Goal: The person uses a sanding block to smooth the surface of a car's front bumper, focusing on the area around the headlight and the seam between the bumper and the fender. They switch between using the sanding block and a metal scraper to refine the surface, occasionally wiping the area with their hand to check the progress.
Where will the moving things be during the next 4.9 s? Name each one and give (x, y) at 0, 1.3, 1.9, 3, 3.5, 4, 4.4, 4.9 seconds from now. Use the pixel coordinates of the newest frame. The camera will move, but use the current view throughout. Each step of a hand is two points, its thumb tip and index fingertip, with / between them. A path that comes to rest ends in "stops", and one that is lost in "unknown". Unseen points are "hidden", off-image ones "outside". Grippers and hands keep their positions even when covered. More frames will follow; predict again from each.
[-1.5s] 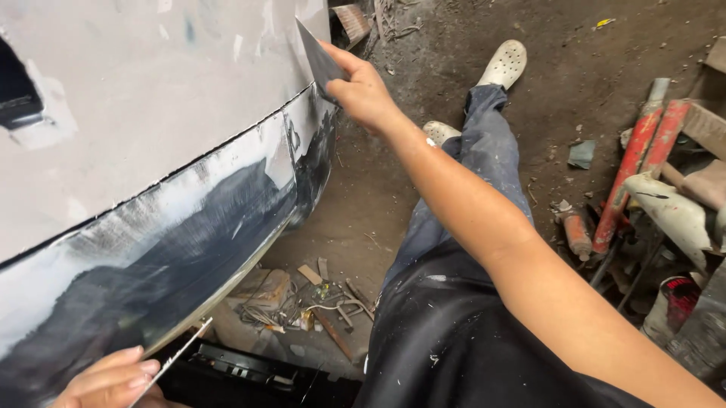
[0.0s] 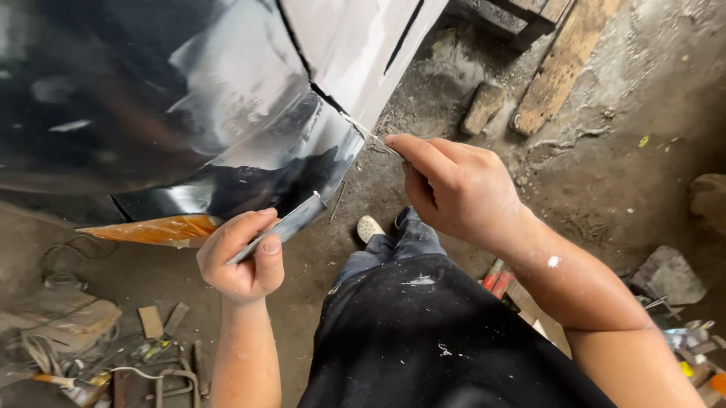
light gray metal putty scraper: (278, 229) (279, 240) (275, 244) hidden hidden hidden (320, 233) (324, 225)
dark gray metal putty scraper: (372, 137) (371, 136) (376, 140) (393, 147) (397, 147) (402, 151) (403, 143) (398, 136)
left hand: (270, 234)/(262, 212) (265, 244)/(257, 219) (262, 254)/(242, 231) unknown
right hand: (409, 167)/(390, 140) (394, 154)/(380, 135) (397, 154)/(384, 139) (409, 165)/(400, 154) (414, 165)/(404, 155) (425, 170)/(410, 156) (429, 161)/(411, 143) (434, 160)/(420, 138)

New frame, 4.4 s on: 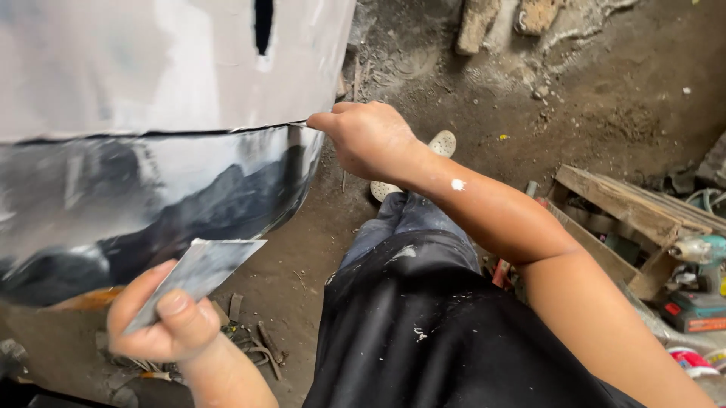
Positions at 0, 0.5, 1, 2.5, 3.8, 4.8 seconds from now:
light gray metal putty scraper: (198, 275) (191, 269) (188, 268) (188, 305) (211, 391) (234, 371)
dark gray metal putty scraper: (297, 122) (188, 151) (231, 136) (283, 211) (215, 347) (248, 327)
left hand: (170, 302)/(142, 289) (168, 283)/(165, 258) (161, 284)/(158, 258) (166, 328)/(174, 286) (177, 392)/(197, 357) (204, 385)/(222, 339)
right hand: (339, 135)/(310, 119) (265, 163)/(217, 144) (293, 147)/(257, 133) (316, 233)/(283, 209) (282, 154)/(297, 113) (223, 159)/(271, 97)

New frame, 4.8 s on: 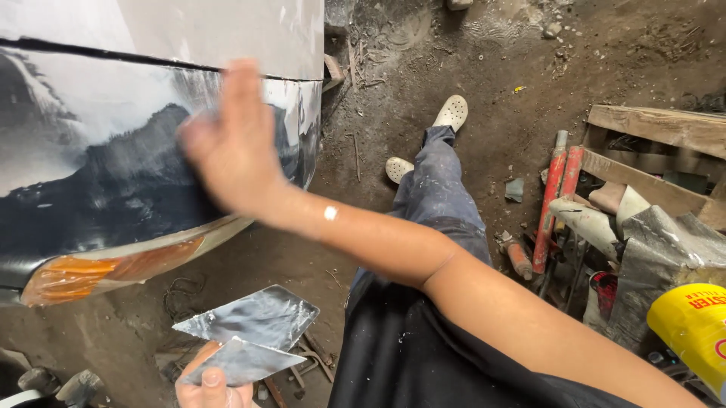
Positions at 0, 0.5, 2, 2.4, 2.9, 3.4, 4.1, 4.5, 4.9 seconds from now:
light gray metal putty scraper: (242, 363) (258, 341) (210, 300) (169, 318) (162, 342) (163, 340) (183, 349) (222, 323) (224, 306)
dark gray metal putty scraper: (252, 317) (271, 299) outside outside outside outside outside (26, 302) (47, 277)
left hand: (210, 375)/(229, 334) (224, 359)/(234, 325) (219, 283)/outside (196, 294)/outside (192, 309)/outside (204, 312)/outside (219, 315)/outside (242, 294)/(31, 251) (242, 282)/(45, 237)
right hand: (195, 129)/(235, 66) (283, 109)/(280, 103) outside outside outside outside (7, 346)/outside (44, 317)/outside (65, 290)/outside

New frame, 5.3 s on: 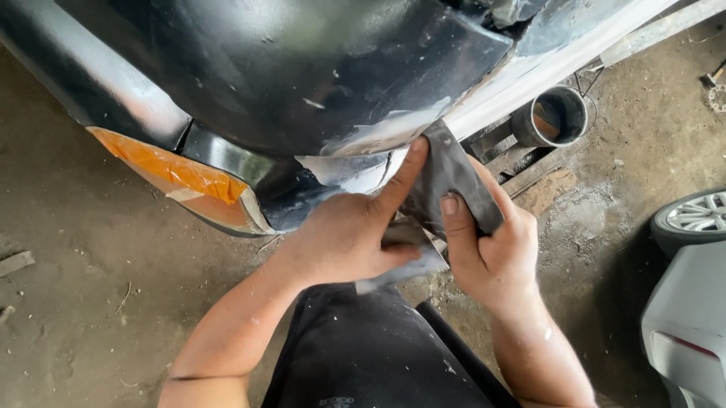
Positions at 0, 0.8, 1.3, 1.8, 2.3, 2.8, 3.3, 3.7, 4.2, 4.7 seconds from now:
light gray metal putty scraper: (408, 254) (406, 261) (404, 264) (403, 259) (386, 258) (389, 259) (388, 260) (380, 250) (381, 258) (383, 258)
dark gray metal putty scraper: (448, 181) (445, 192) (437, 188) (440, 188) (428, 173) (440, 178) (439, 173) (438, 168) (433, 172) (428, 180)
left hand: (415, 260)/(411, 142) (413, 262)/(414, 154) (412, 258)/(406, 151) (403, 261)/(406, 155) (399, 245)/(393, 144) (388, 264)/(405, 162) (392, 257)/(411, 154) (386, 253)/(400, 155) (384, 264)/(403, 169) (383, 257)/(391, 154)
right hand: (451, 198)/(462, 159) (449, 204)/(459, 168) (439, 201)/(449, 164) (443, 210)/(456, 168) (429, 200)/(442, 153) (441, 201)/(452, 157) (439, 192)/(452, 151) (434, 181)/(447, 142) (429, 190)/(437, 146) (428, 199)/(433, 155)

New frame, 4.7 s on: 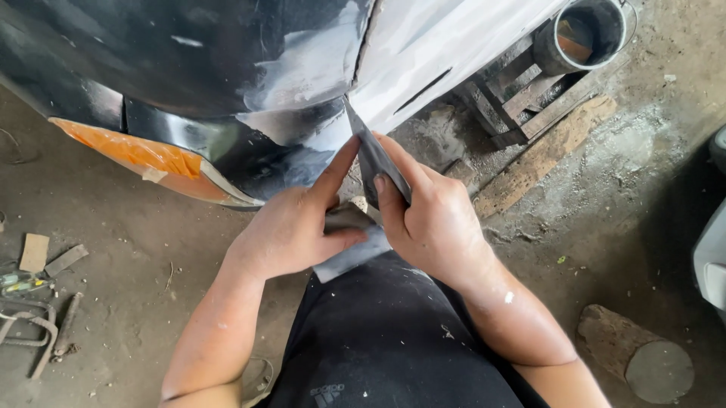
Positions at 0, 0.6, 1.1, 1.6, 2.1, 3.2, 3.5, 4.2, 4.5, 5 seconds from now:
light gray metal putty scraper: (354, 244) (356, 249) (360, 252) (365, 248) (361, 251) (352, 240) (322, 195) (331, 201) (310, 210) (278, 259)
dark gray metal putty scraper: (375, 159) (376, 160) (383, 167) (380, 165) (384, 174) (377, 152) (404, 207) (327, 245) (296, 261) (352, 206)
left hand: (358, 241)/(345, 131) (360, 241)/(352, 132) (365, 251)/(365, 154) (369, 246)/(357, 145) (360, 242)/(363, 171) (353, 235)/(347, 211) (312, 198)/(304, 191) (307, 208)/(335, 173) (276, 211)/(312, 188) (273, 250)/(291, 239)
right hand: (380, 180)/(375, 129) (380, 169)/(370, 120) (393, 185)/(385, 140) (385, 175)/(379, 136) (387, 191)/(382, 146) (380, 175)/(380, 134) (411, 217)/(411, 179) (338, 263)/(328, 228) (299, 273)/(291, 240) (346, 220)/(367, 198)

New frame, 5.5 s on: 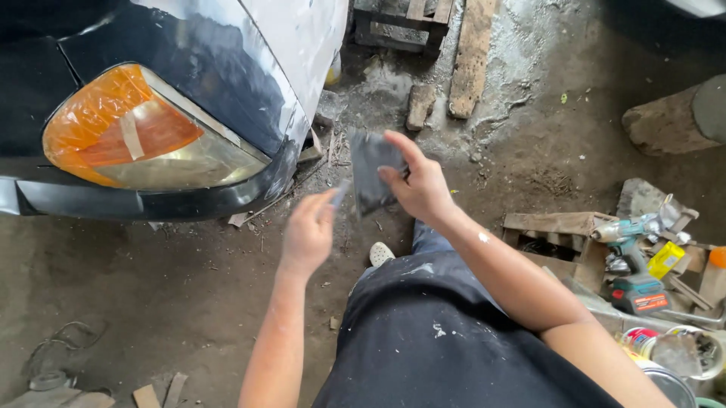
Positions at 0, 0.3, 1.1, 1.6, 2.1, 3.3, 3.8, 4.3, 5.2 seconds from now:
light gray metal putty scraper: (338, 198) (321, 197) (328, 228) (336, 215) (323, 218) hidden (345, 176) (366, 149) (365, 154)
dark gray metal putty scraper: (374, 170) (372, 185) outside (320, 23) (436, 159) (399, 164) (398, 190) (379, 167) (385, 154)
left hand: (325, 201)/(327, 186) (309, 193)/(314, 183) (318, 221)/(317, 223) (328, 209)/(326, 213) (307, 210)/(308, 205) (367, 149)/(376, 142) (322, 180)/(323, 169) (346, 152)/(359, 136) (365, 157)/(376, 140)
right hand: (375, 192)/(370, 157) (378, 190)/(376, 153) outside (327, 5)/outside (439, 153)/(446, 145) (399, 160)/(387, 142) (411, 187)/(397, 146) (382, 177)/(375, 150) (396, 148)/(389, 125)

